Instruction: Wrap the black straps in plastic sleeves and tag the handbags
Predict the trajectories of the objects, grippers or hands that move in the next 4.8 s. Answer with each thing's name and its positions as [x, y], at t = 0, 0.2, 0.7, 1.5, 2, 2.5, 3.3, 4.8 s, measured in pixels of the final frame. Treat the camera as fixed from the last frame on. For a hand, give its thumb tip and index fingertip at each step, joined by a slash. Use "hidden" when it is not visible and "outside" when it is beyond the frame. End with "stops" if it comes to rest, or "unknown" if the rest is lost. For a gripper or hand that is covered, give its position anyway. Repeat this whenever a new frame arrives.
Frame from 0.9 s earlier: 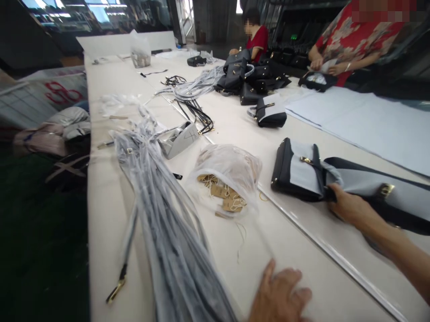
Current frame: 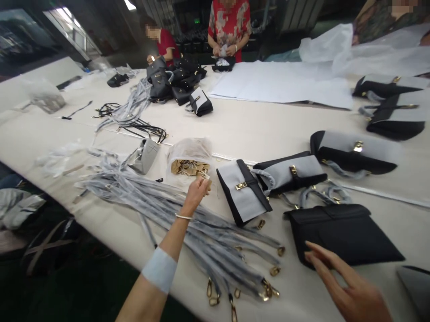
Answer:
black handbag with wrapped flap: [343, 234] [343, 234] [343, 234] [343, 234] [343, 234] [343, 234] [343, 234] [361, 261]
brown paper hang tag: [205, 183] [243, 237] [281, 287] [342, 320] outside [380, 317] [378, 312] hidden
brown paper hang tag: hidden [235, 239] [260, 275] [289, 316] hidden hidden hidden [302, 288]
left hand: [209, 180]/[210, 185] [247, 222]/[252, 222] [307, 292]/[301, 277] outside outside [371, 309]/[363, 315] [368, 318]/[375, 321] [341, 235]/[334, 230]
right hand: [311, 261]/[306, 246] [294, 265]/[287, 245] [315, 291]/[301, 284] outside/[354, 317] outside outside/[395, 321] [391, 319]/[366, 301] outside/[413, 276]

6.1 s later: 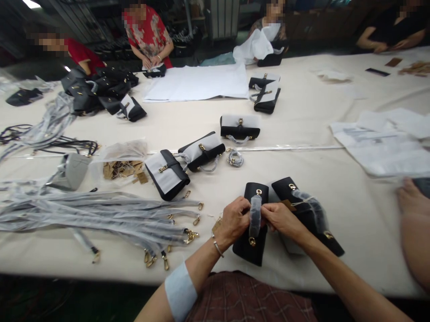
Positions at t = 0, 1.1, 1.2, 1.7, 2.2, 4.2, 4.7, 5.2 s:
black handbag with wrapped flap: [202, 151] [202, 151] [202, 151] [202, 151] [202, 151] [202, 151] [202, 151] [204, 161]
black handbag with wrapped flap: [252, 224] [251, 225] [250, 224] [251, 224] [251, 224] [294, 201] [289, 201] [289, 201]
brown paper hang tag: hidden [262, 195] [262, 196] [251, 194] [244, 188] [275, 183] stops
left hand: [253, 210]/[252, 214] [248, 183]/[250, 186] [247, 183]/[248, 187] [244, 192]/[246, 195] [247, 191]/[248, 187] [256, 203]/[256, 187] [209, 177]/[211, 172] [206, 148]/[208, 154]
right hand: [255, 207]/[261, 221] [269, 191]/[260, 193] [265, 194]/[260, 196] [253, 194]/[261, 201] [251, 189]/[255, 197] [295, 209]/[316, 196] unknown

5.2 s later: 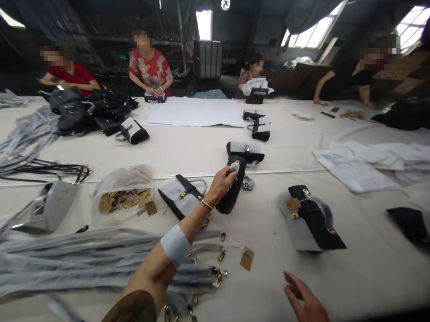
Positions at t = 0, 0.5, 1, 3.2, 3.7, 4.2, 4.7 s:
black handbag with wrapped flap: [230, 185] [281, 234] [275, 234] stops
brown paper hang tag: [247, 259] [247, 257] [247, 256] hidden outside [327, 290] [339, 300]
left hand: [237, 172]/[236, 178] [296, 235]/[295, 233] [247, 250]/[249, 241] outside/[299, 301] outside/[342, 290] [324, 293]/[315, 266] [281, 246]/[283, 244]
right hand: [286, 286]/[282, 274] [269, 301]/[260, 286] [271, 306]/[263, 290] outside outside/[306, 320] [343, 292]/[319, 284] [329, 250]/[319, 253]

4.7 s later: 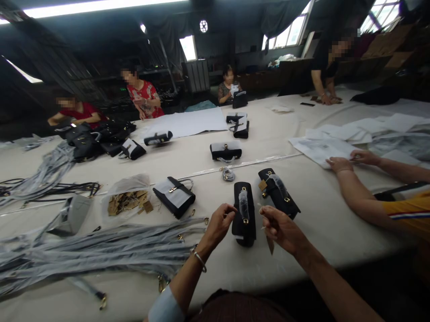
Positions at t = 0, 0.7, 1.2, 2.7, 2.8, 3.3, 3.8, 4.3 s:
brown paper hang tag: [269, 241] hidden hidden [242, 186] [241, 186] [234, 185] [228, 183] [235, 176]
left hand: [234, 213]/[238, 212] [237, 198]/[239, 202] [231, 187]/[229, 190] [237, 182]/[238, 179] [238, 182]/[237, 179] [240, 186]/[240, 179] [230, 181]/[230, 181] [233, 173]/[231, 175]
right hand: [263, 208]/[261, 214] [243, 203]/[241, 205] [252, 200]/[249, 198] [241, 180]/[242, 184] [240, 181]/[241, 184] [239, 181]/[240, 184] [241, 185]/[240, 186] [233, 207]/[233, 215]

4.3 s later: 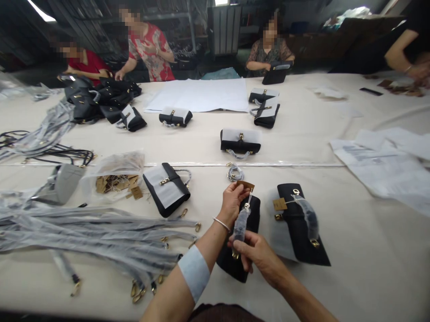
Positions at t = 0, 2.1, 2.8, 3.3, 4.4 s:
black handbag with wrapped flap: [166, 188] [248, 224] [245, 231] [243, 237] [243, 237]
black handbag with wrapped flap: [240, 239] [280, 204] stops
brown paper hang tag: [136, 192] [136, 192] [136, 195] [152, 206] [179, 281]
brown paper hang tag: hidden hidden hidden [141, 202] [151, 214]
left hand: [244, 182]/[240, 181] [255, 244]/[252, 215] [135, 196]/[132, 191] [147, 202]/[146, 205] [172, 273]/[182, 266]
right hand: [233, 239]/[231, 241] [252, 230]/[255, 227] unknown

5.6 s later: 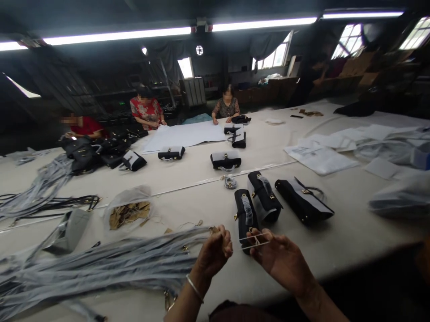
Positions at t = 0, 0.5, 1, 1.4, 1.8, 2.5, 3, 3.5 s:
brown paper hang tag: [258, 238] [259, 200] hidden hidden hidden [252, 189] [242, 179] [238, 181]
left hand: [221, 234]/[221, 237] [239, 209]/[241, 207] [241, 203]/[241, 205] [243, 203]/[244, 207] [241, 200]/[242, 201] [236, 197]/[231, 198] [238, 193]/[233, 194] [232, 189]/[228, 190]
right hand: [275, 236]/[271, 237] [254, 204]/[254, 204] [244, 205]/[240, 207] [244, 206]/[241, 207] [247, 205]/[242, 206] [252, 199]/[251, 202] [254, 193]/[249, 189] [243, 189]/[244, 191]

